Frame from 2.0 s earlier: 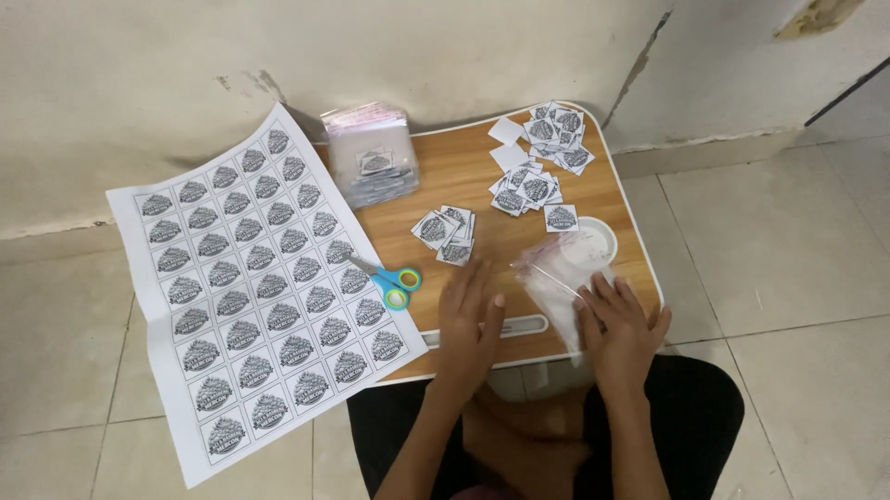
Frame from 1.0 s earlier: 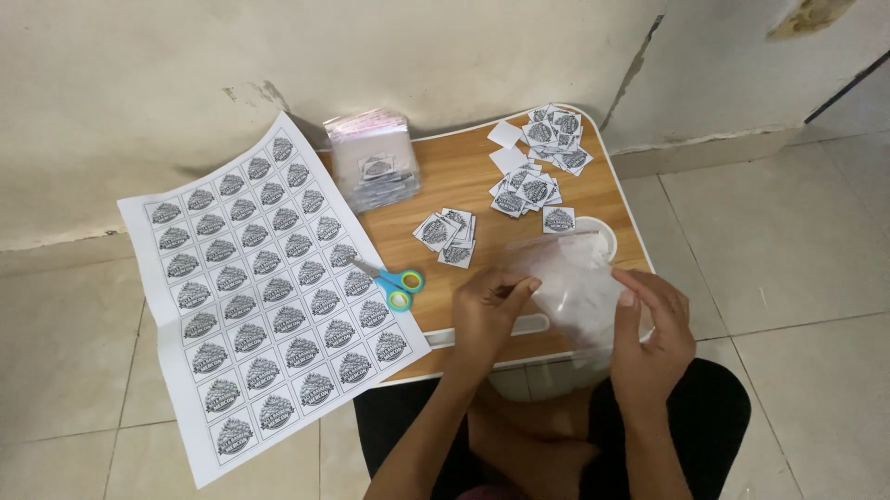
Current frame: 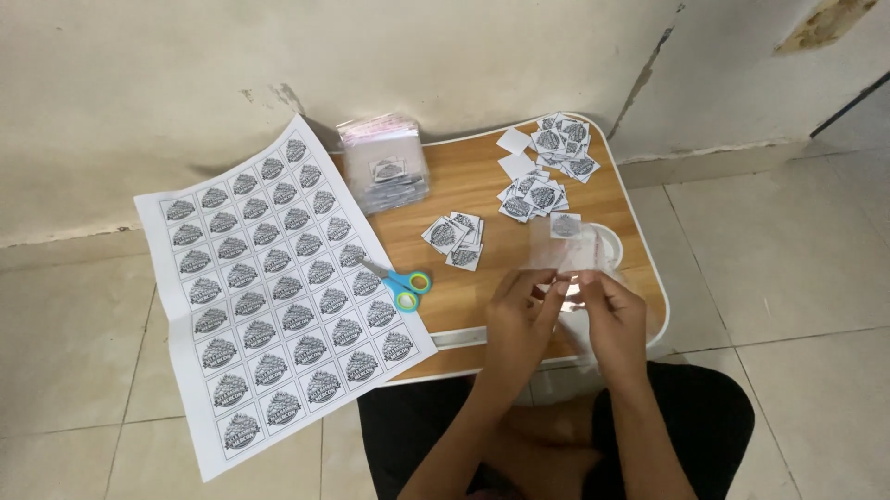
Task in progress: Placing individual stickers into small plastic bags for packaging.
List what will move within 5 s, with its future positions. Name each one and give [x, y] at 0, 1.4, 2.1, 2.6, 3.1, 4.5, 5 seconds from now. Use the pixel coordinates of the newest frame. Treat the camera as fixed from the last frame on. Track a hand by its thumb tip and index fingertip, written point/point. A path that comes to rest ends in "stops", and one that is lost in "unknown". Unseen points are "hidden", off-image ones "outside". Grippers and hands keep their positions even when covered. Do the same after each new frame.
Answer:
small clear plastic bag: [563, 257] [524, 257] [562, 276] [558, 283] [536, 291] [533, 312] [437, 304]
left hand: [567, 287]/[557, 273] [526, 286]/[525, 289] [566, 336]/[565, 301] [517, 309]/[525, 292] [508, 311]/[519, 294] [541, 345]/[547, 323] [432, 303]/[415, 256]
right hand: [583, 275]/[563, 282] [552, 319]/[547, 299] [593, 304]/[580, 298] [568, 317]/[547, 304] [553, 321]/[549, 306] [605, 315]/[550, 281] [511, 311]/[482, 300]

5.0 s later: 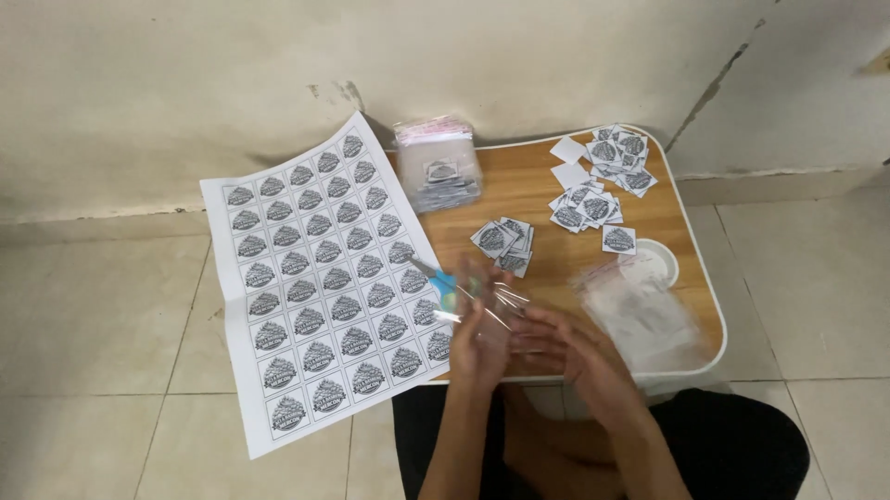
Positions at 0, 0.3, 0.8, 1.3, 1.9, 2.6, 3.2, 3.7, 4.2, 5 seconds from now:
small clear plastic bag: [487, 306] [464, 308] [462, 310] [471, 308] [482, 308] [511, 314] [522, 319] [527, 320] [531, 316] [555, 335]
square logo sticker: [509, 236] [511, 228] [498, 239] [509, 239] [540, 322] [533, 332] [513, 321] [517, 319] [527, 322] [542, 319]
left hand: [484, 304]/[467, 257] [418, 290]/[418, 256] [417, 288]/[420, 257] [429, 290]/[432, 258] [448, 288]/[452, 255] [483, 301]/[484, 262] [493, 307]/[495, 262] [497, 304]/[505, 259] [506, 310]/[519, 262] [544, 329]/[555, 275]
right hand: [563, 318]/[532, 305] [520, 249]/[509, 232] [493, 257]/[511, 235] [524, 245]/[532, 249] [561, 314]/[567, 303] [565, 325]/[563, 315] [594, 347]/[556, 345] [616, 352]/[571, 332] [603, 362]/[577, 338] [605, 366]/[568, 333]

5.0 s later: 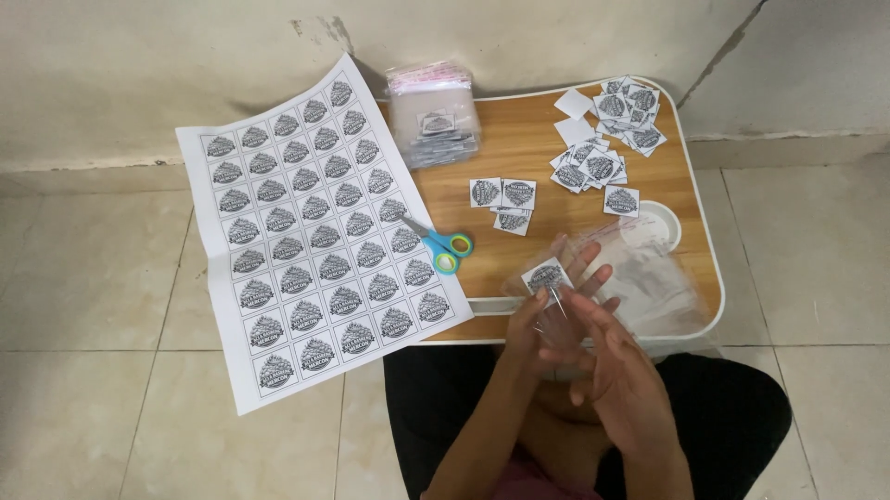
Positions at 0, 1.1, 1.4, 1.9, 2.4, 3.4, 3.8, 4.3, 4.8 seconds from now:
small clear plastic bag: [559, 299] [584, 299] [588, 300] [591, 297] [595, 294] [590, 292] [620, 289] [613, 334] [440, 108]
square logo sticker: [548, 282] [569, 300] [569, 304] [570, 296] [581, 286] [565, 283] [585, 283] [606, 348] [445, 145]
left hand: [548, 292]/[560, 237] [533, 278]/[543, 273] [536, 280]/[546, 276] [544, 281]/[561, 277] [547, 288]/[558, 272] [561, 292]/[566, 274] [578, 295]/[590, 275] [602, 339]/[592, 308] [430, 129]/[426, 132]
right hand: [611, 331]/[573, 297] [669, 312]/[626, 296] [652, 320]/[597, 321] [637, 320]/[597, 305] [640, 323]/[609, 300] [658, 336]/[640, 308] [636, 350]/[640, 334] [626, 355]/[623, 351] [680, 326]/[667, 322]

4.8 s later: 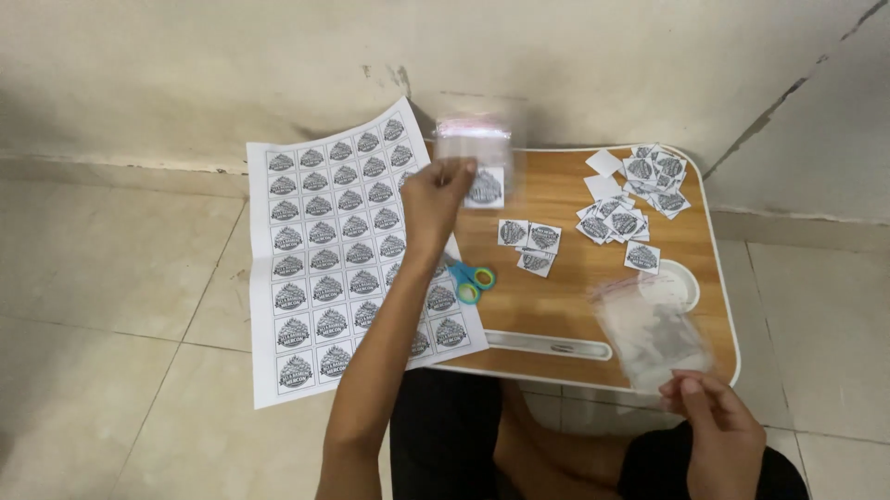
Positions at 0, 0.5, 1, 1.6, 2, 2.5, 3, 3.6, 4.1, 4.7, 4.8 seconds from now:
small clear plastic bag: [484, 156] [489, 155] [505, 165] [475, 152] [477, 150] stops
square logo sticker: [484, 187] [514, 173] [531, 187] [484, 166] [490, 164] stops
small clear plastic bag: [654, 331] [654, 331] [654, 331] [654, 331] [654, 331] [654, 331] [655, 320] [604, 320] [572, 327] [559, 353] [575, 337]
left hand: [472, 171]/[468, 174] [460, 148]/[452, 144] [500, 167]/[487, 170] [451, 159]/[448, 176] [480, 148]/[464, 132] [531, 208]/[528, 194] [579, 314]/[582, 303] [615, 333]/[614, 318] [586, 335]/[577, 335] [575, 363]/[572, 349] [568, 332]/[567, 316]
right hand: [692, 386]/[680, 380] [720, 381]/[708, 375] [712, 378]/[698, 375] [706, 375]/[691, 372] [703, 372]/[688, 369] [625, 360]/[663, 325] [647, 353]/[650, 349] [622, 365]/[621, 361] [632, 373]/[634, 357] [598, 354]/[596, 339] [611, 347]/[617, 342]

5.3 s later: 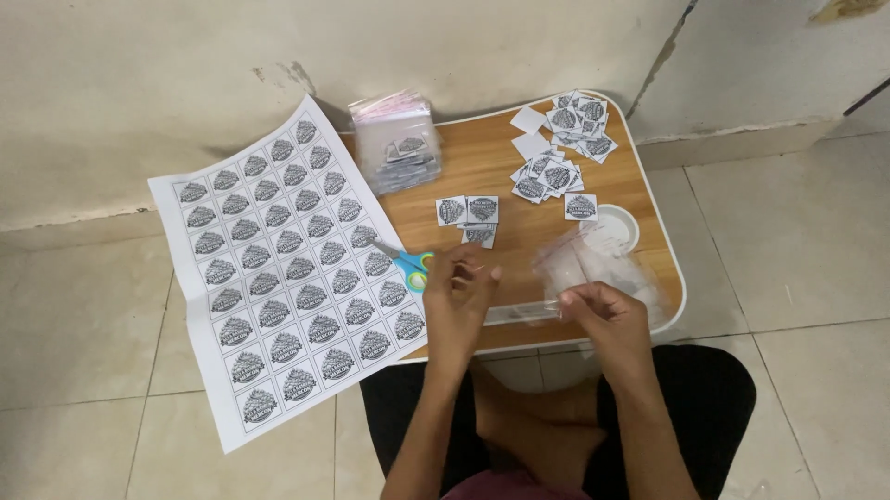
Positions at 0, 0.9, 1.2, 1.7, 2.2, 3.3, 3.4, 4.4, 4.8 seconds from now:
small clear plastic bag: [535, 299] [564, 272] [559, 253] [562, 265] [567, 268] [590, 296] [553, 302] [479, 300] [484, 300]
left hand: [495, 271]/[479, 260] [540, 294]/[537, 281] [546, 295]/[538, 283] [553, 298]/[542, 286] [564, 313]/[558, 292] [574, 343]/[540, 294] [540, 325]/[526, 278] [441, 279]/[439, 246] [447, 277]/[446, 245]
right hand: [567, 296]/[563, 297] [572, 341]/[560, 303] [583, 325]/[559, 294] [569, 330]/[561, 296] [568, 328]/[567, 289] [621, 323]/[607, 262] [626, 325]/[585, 269] [595, 218]/[613, 210] [572, 221]/[589, 201]

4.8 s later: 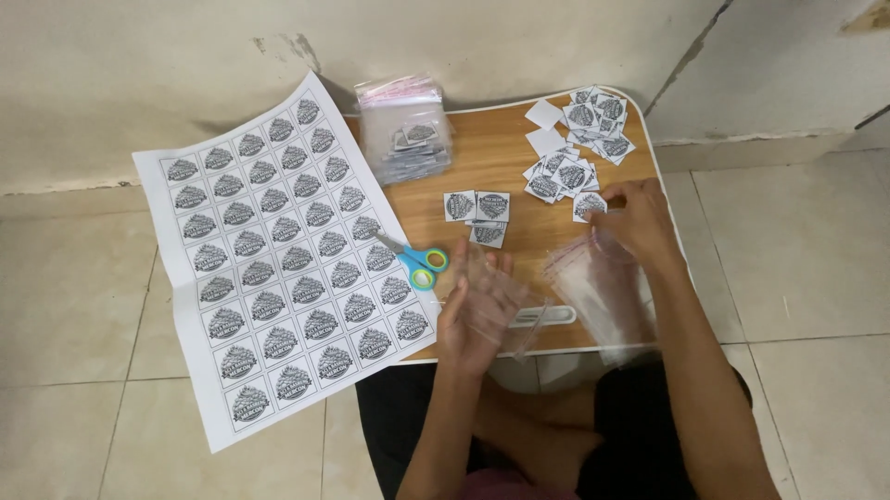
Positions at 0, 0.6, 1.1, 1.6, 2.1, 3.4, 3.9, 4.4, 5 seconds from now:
small clear plastic bag: [498, 303] [508, 299] [504, 299] [510, 300] [530, 306] [553, 324] [550, 325] [567, 343] [576, 325]
square logo sticker: [590, 207] [613, 280] [547, 320] [510, 314] [528, 313] [535, 316] [529, 324] [549, 333] [556, 321]
left hand: [461, 277]/[459, 242] [469, 272]/[457, 239] [494, 291]/[463, 247] [499, 297]/[470, 249] [527, 308]/[511, 253] [529, 309]/[542, 277] [513, 298]/[520, 301] [537, 311]/[541, 308] [539, 317]/[544, 312]
right hand: [588, 223]/[607, 203] [636, 270]/[640, 261] [575, 329]/[571, 309] [551, 350]/[535, 320] [572, 356]/[548, 320] [612, 357]/[573, 330] [636, 349]/[591, 332] [628, 350]/[577, 335] [635, 350]/[592, 328]

